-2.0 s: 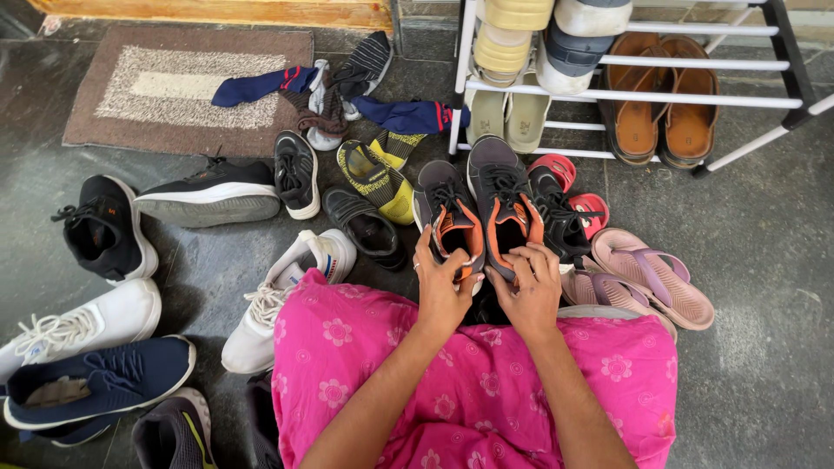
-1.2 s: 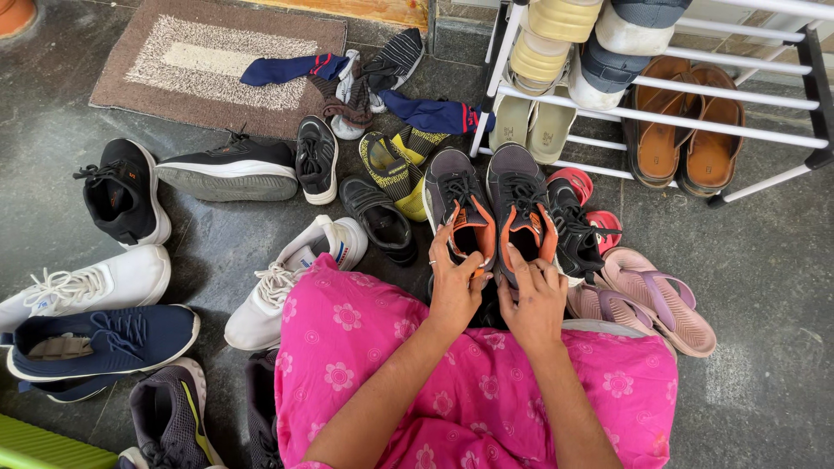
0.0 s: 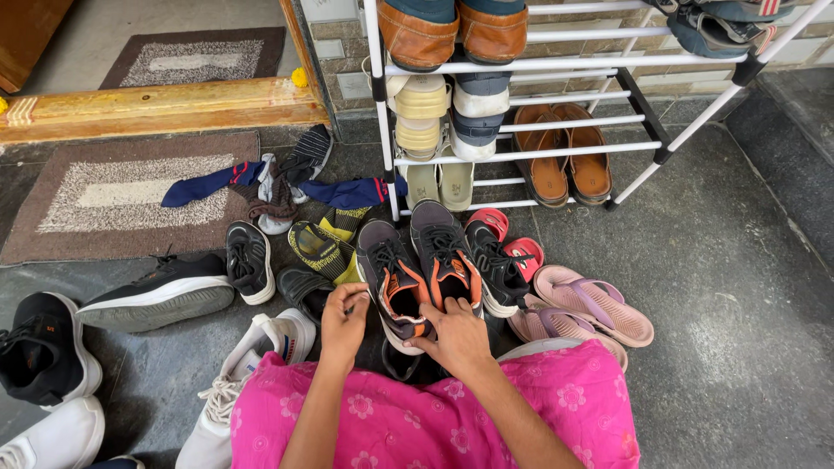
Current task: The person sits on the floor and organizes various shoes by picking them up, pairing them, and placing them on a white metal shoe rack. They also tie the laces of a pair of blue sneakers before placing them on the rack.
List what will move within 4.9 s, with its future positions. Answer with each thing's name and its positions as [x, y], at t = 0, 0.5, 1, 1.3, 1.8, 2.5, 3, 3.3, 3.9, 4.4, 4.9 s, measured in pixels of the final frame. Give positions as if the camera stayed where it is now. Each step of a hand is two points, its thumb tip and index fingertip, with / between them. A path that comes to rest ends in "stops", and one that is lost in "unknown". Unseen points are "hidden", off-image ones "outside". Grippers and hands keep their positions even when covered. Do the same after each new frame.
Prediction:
grey and orange sneaker: [392, 280] [390, 295] [559, 210] [562, 126] [532, 116] [508, 113] stops
grey and orange sneaker: [446, 258] [451, 274] [630, 207] [625, 119] [586, 114] [575, 93] [585, 93] [590, 86] [548, 73] [536, 74] [542, 76]
left hand: [368, 298]/[368, 287] [352, 296]/[352, 290] [389, 293]/[389, 284] [396, 291]/[394, 281] [410, 294]/[408, 281] [418, 294]/[413, 278] [421, 291]/[417, 276] stops
right hand: [409, 346]/[425, 310] [421, 354]/[443, 333] [563, 282]/[592, 269] [558, 185]/[582, 164] [543, 165]/[578, 115] [527, 154]/[567, 101] [565, 131]/[607, 109] [598, 110]/[639, 102] [531, 116]/[578, 75] [520, 116]/[566, 70] [501, 113]/[569, 99]

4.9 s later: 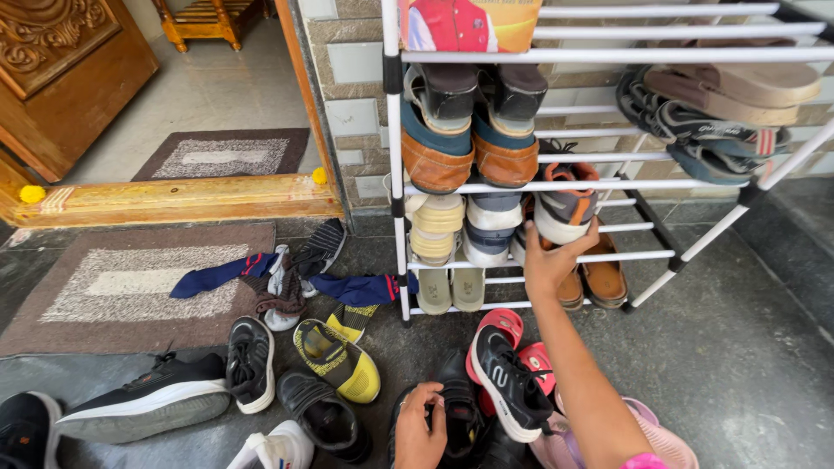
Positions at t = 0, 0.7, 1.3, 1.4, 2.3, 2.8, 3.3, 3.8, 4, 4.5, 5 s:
grey and orange sneaker: [566, 195] [552, 189] [548, 183] [549, 184] [559, 182] [554, 188] stops
left hand: [438, 401]/[438, 387] [442, 404]/[442, 392] [444, 407]/[445, 398] [445, 407]/[447, 398] [444, 406]/[445, 398] [442, 409]/[444, 401] stops
right hand: [525, 225]/[592, 215] [535, 233]/[571, 204] [527, 224]/[574, 175] [529, 225]/[576, 176] [536, 204]/[564, 190] [631, 214]/[610, 202] [584, 224]/[588, 209] [525, 265]/[590, 213] [524, 255]/[589, 215] [544, 251]/[617, 217] [543, 225]/[586, 211]

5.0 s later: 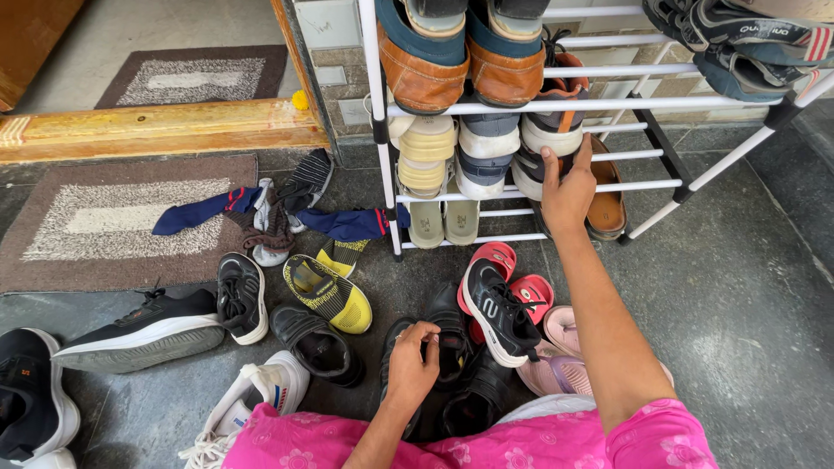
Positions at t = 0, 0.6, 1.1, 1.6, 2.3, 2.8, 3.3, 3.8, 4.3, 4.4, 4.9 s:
navy blue sneaker: hidden outside outside outside outside outside outside [125, 417] [418, 339] [421, 345] [415, 338]
left hand: [434, 339]/[435, 333] [427, 343]/[426, 336] [367, 338]/[375, 335] [395, 344]/[394, 352] [392, 342]/[394, 342] outside/[94, 450] outside outside/[71, 468] [430, 344]/[410, 342] [442, 341]/[433, 343] [430, 371]/[436, 358]
right hand: [543, 146]/[591, 130] [542, 263]/[565, 244] [511, 358]/[507, 351] [467, 377]/[462, 368] [461, 370]/[457, 364] [462, 367]/[457, 363] [456, 373]/[453, 365] [463, 371]/[459, 363] [470, 372]/[466, 364] [471, 371]/[468, 363] [442, 404]/[445, 369]

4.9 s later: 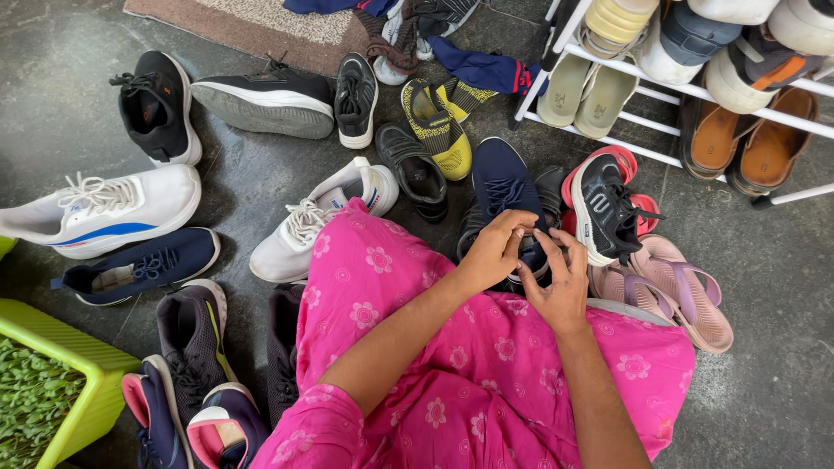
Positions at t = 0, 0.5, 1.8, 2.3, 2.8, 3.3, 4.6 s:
left hand: [521, 230]/[533, 220] [472, 212]/[480, 198] [503, 229]/[504, 198] [504, 213]/[511, 205] [510, 202]/[511, 208] [524, 228]/[505, 202] [362, 212]/[353, 192]
right hand: [520, 262]/[539, 232] [524, 259]/[540, 235] [526, 259]/[540, 240] [531, 261]/[545, 251] [535, 263]/[540, 252] [536, 260]/[541, 261] [527, 266]/[540, 234]

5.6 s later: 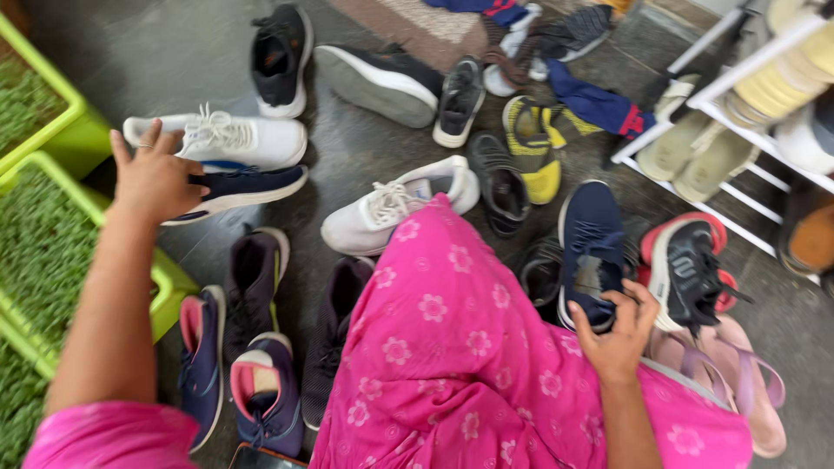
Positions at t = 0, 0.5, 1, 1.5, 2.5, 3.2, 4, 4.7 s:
navy blue sneaker: [592, 251] [688, 288] [726, 296] [714, 282] [693, 269] stops
navy blue sneaker: [235, 189] [526, 161] [614, 275] [604, 271] [609, 257] [594, 263] [595, 271] [590, 273]
left hand: [205, 194]/[201, 175] [488, 181]/[474, 173] [600, 276]/[596, 274] [591, 276]/[613, 265] [571, 272]/[600, 235] [593, 277]/[601, 263] [594, 279]/[595, 275] [587, 281]/[588, 274]
right hand: [575, 305]/[606, 296] [637, 321]/[657, 339] [635, 318]/[656, 331] [628, 316]/[642, 315] [587, 330]/[583, 312] [641, 294]/[642, 276] [643, 268]/[644, 263] [595, 291]/[608, 291]

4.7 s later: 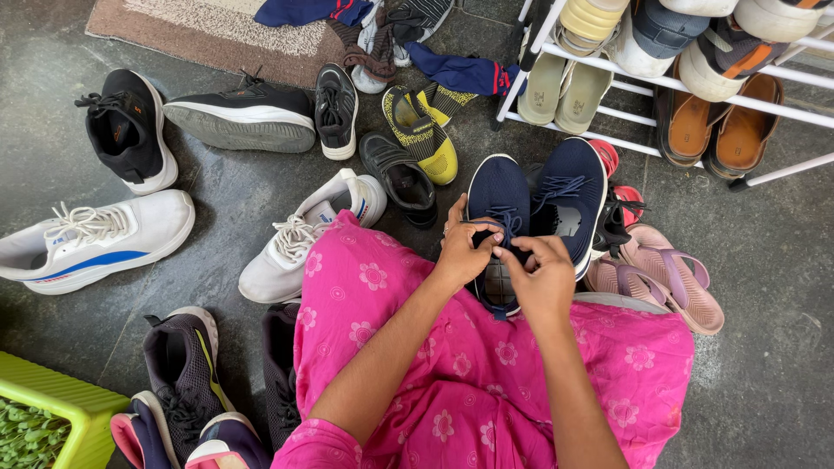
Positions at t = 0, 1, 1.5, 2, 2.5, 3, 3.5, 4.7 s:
navy blue sneaker: [499, 232] [497, 234] [497, 234] [492, 235] [489, 236] [483, 235] [484, 248] [488, 247]
left hand: [501, 239]/[501, 232] [507, 237]/[501, 233] [510, 254]/[499, 238] [500, 252]/[498, 234] [491, 242]/[494, 234] [487, 258]/[490, 250] [488, 249]/[486, 244] [499, 213]/[506, 214]
right hand: [506, 248]/[517, 243] [513, 253]/[521, 238] [525, 223]/[521, 234] [504, 223]/[509, 225] [506, 219]/[508, 218] [508, 214]/[509, 219] [511, 220]/[507, 226] [531, 213]/[524, 218]

